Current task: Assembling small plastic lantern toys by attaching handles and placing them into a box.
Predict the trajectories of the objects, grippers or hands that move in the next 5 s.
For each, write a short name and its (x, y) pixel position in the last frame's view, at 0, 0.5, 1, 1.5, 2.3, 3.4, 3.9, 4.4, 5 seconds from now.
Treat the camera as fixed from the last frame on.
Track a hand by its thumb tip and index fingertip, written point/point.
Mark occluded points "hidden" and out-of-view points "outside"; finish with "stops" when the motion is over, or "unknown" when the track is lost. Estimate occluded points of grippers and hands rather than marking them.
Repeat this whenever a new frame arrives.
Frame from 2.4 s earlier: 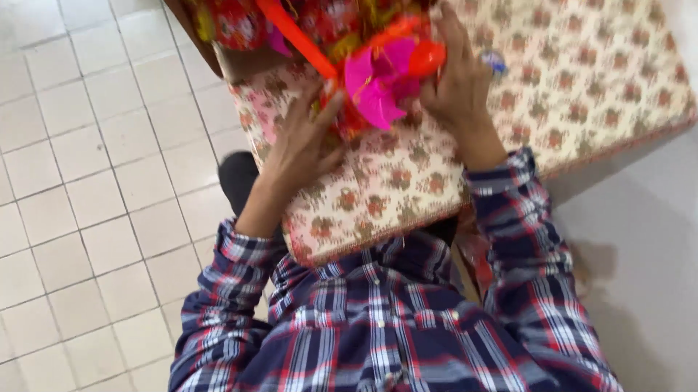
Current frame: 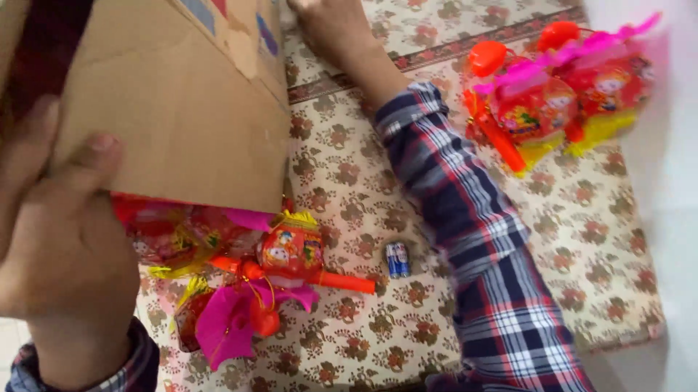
red lantern with pink roof: (224, 319) (224, 319) (224, 319) (224, 319) (224, 319) (96, 369) (82, 356) (129, 333) (150, 333)
red lantern with pink roof: (291, 256) (291, 256) (291, 256) (291, 256) (291, 256) (262, 323) (284, 295) (209, 378) (209, 378)
orange handle tube: (231, 265) (231, 265) (231, 265) (231, 265) (231, 265) hidden hidden (212, 308) (271, 325)
crumpled white tissue: hidden (400, 248) outside outside outside stops
brown cardboard box: (174, 109) (188, 110) (50, 238) stops
left hand: (98, 127)/(113, 150) (245, 171)/(252, 178) outside outside outside/(198, 360) outside/(25, 358) outside/(27, 361) (49, 385)/(81, 337) (105, 376)/(104, 336)
right hand: (316, 18)/outside (421, 235)/(400, 207) outside outside (261, 318)/(251, 285) (272, 289)/(274, 281) (308, 261)/(330, 268) (255, 320)/(215, 311) (245, 366)/(237, 333)

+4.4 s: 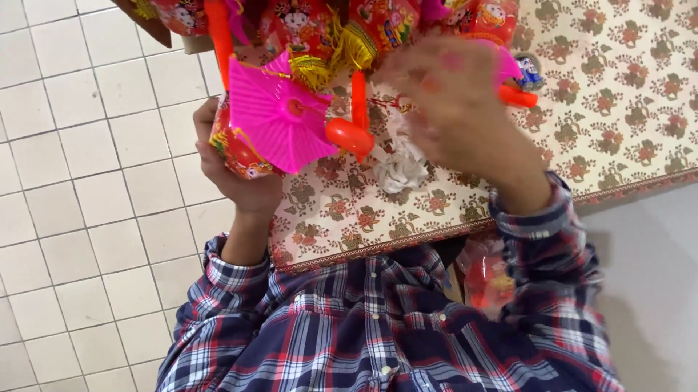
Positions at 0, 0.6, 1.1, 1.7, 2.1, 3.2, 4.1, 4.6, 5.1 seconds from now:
red lantern with pink roof: (265, 122) (279, 132) (295, 118) (302, 108) stops
orange handle tube: (359, 98) (415, 128) (442, 140) (440, 164) (434, 173) (420, 181) (417, 172) (404, 163) (434, 162)
left hand: (202, 144)/(223, 107) (255, 151)/(247, 111) (263, 128)/(274, 111) (425, 161)/(413, 145) (409, 159)/(414, 153) (403, 162)/(408, 159) (404, 154)/(405, 156) (393, 144)/(398, 148) (392, 141)/(395, 134)
right hand: (410, 108)/(381, 82) (415, 142)/(404, 108) (434, 149)/(422, 126) (427, 166)/(428, 154) (431, 192)/(434, 149) (417, 184)/(421, 163) (418, 176)/(422, 155) (416, 167)/(416, 146) (437, 166)/(445, 146)

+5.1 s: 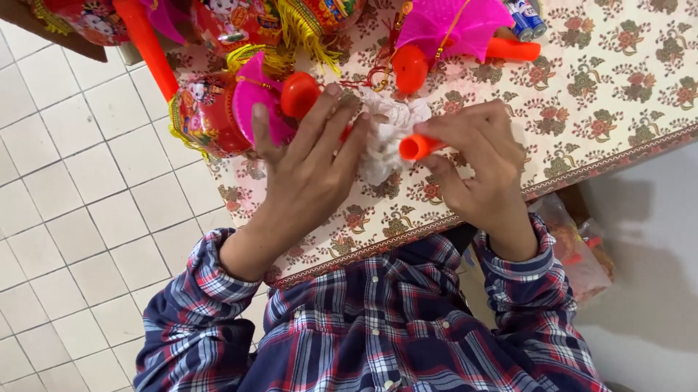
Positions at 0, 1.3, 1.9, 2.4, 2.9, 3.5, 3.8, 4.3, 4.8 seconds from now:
orange handle tube: (420, 146) (425, 161) (422, 163) (421, 147) (411, 163) (426, 144) (418, 145) (264, 193) (311, 167)
blue AA battery: (519, 19) (547, 17) (473, 168) hidden hidden hidden hidden hidden hidden
blue AA battery: (530, 16) (530, 16) (530, 16) (530, 16) (517, 15) (519, 146) (447, 159) (261, 194) (315, 163)
left hand: (362, 131)/(363, 123) (413, 166)/(428, 172) (438, 196)/(431, 153) (410, 161)/(438, 136) (403, 179)/(433, 162) (438, 163)/(441, 141) (435, 168)/(437, 132) (264, 197)/(301, 197) (325, 181)/(322, 141)
right hand: (415, 155)/(421, 129) (557, 23)/(563, 6) (486, 181)/(485, 161) (497, 129)/(485, 113) (518, 38)/(532, 12) (572, 146)/(557, 129) (444, 166)/(452, 141) (372, 136)/(367, 122) (340, 145)/(324, 122)

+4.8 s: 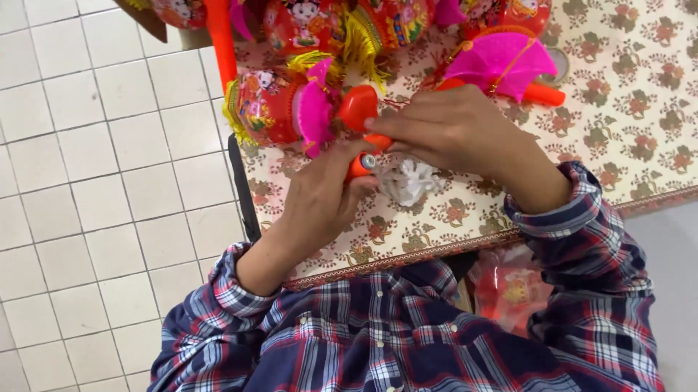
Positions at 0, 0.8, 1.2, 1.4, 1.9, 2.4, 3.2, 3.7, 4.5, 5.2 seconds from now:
orange handle tube: (359, 167) (353, 187) (357, 186) (351, 193) (352, 195) (363, 179) (361, 178) (358, 187) (370, 187) (360, 188)
left hand: (373, 181)/(371, 145) (368, 191)/(366, 167) (362, 190)/(366, 181) (371, 196)/(361, 177) (353, 179)/(372, 183) (356, 174)/(367, 196) (362, 182)/(368, 196) (360, 180)/(374, 198) (384, 205)/(363, 201) (374, 195)/(348, 198)
right hand: (384, 152)/(375, 128) (385, 172)/(372, 160) (385, 176)/(367, 162) (382, 179)/(370, 161) (382, 171)/(368, 155) (390, 163)/(381, 149) (399, 152)/(387, 137) (397, 154)/(385, 138) (400, 166)/(390, 151) (396, 164)/(391, 147)

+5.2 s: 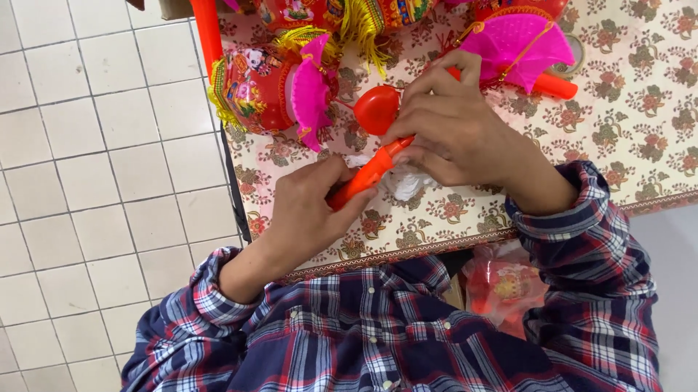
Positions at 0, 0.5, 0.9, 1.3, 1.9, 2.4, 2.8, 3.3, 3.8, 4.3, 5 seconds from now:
red lantern with pink roof: (270, 89) (270, 89) (303, 114) (411, 161) (456, 75) (449, 77) (447, 84) (439, 84) (425, 65) (392, 78) (406, 67)
orange handle tube: (356, 184) (356, 178) (393, 200) (332, 106) (325, 85) (322, 84) (317, 96) (311, 98) (284, 120) (285, 156) (324, 178)
left hand: (370, 191)/(342, 193) (367, 184)/(374, 146) (379, 219)/(405, 178) (323, 153)/(365, 101) (313, 65)/(355, 36) (313, 82)/(348, 36) (306, 77)/(353, 66) (306, 89)/(340, 52) (280, 111)/(305, 90) (309, 156)/(295, 136) (333, 188)/(323, 166)
right hand: (395, 161)/(390, 141) (402, 147)/(381, 119) (408, 111)/(395, 85) (453, 224)/(398, 61) (531, 81)/(491, 42) (530, 80)/(450, 31) (491, 113)/(496, 59) (504, 103)/(431, 37) (411, 125)/(458, 34) (387, 124)/(394, 46) (339, 189)/(342, 156)

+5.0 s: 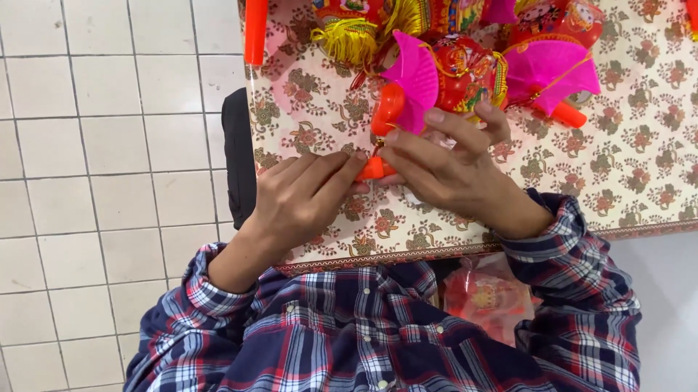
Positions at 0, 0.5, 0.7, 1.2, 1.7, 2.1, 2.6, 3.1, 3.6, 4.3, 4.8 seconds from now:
orange handle tube: (360, 171) (354, 182) (349, 176) (362, 175) (366, 170) (362, 177) (356, 177) (366, 171) (363, 177) (397, 189) (480, 235)
blue AA battery: hidden hidden hidden hidden hidden hidden hidden hidden (388, 174) (665, 142) (638, 112)
left hand: (371, 181)/(363, 158) (376, 203)/(361, 163) (354, 156)/(361, 162) (368, 185)/(363, 159) (373, 179)/(360, 154) (378, 180)/(363, 162) (383, 196)/(361, 158) (365, 173)/(364, 153) (379, 192)/(369, 161) (410, 212)/(407, 179) (482, 256)/(489, 220)
right hand: (369, 184)/(380, 151) (376, 188)/(386, 162) (386, 198)/(393, 160) (386, 182)/(387, 153) (389, 183)/(392, 150) (387, 190)/(391, 155) (375, 168)/(386, 159) (373, 161)/(383, 160) (382, 164)/(382, 151) (673, 157)/outside (628, 110)/(652, 120)

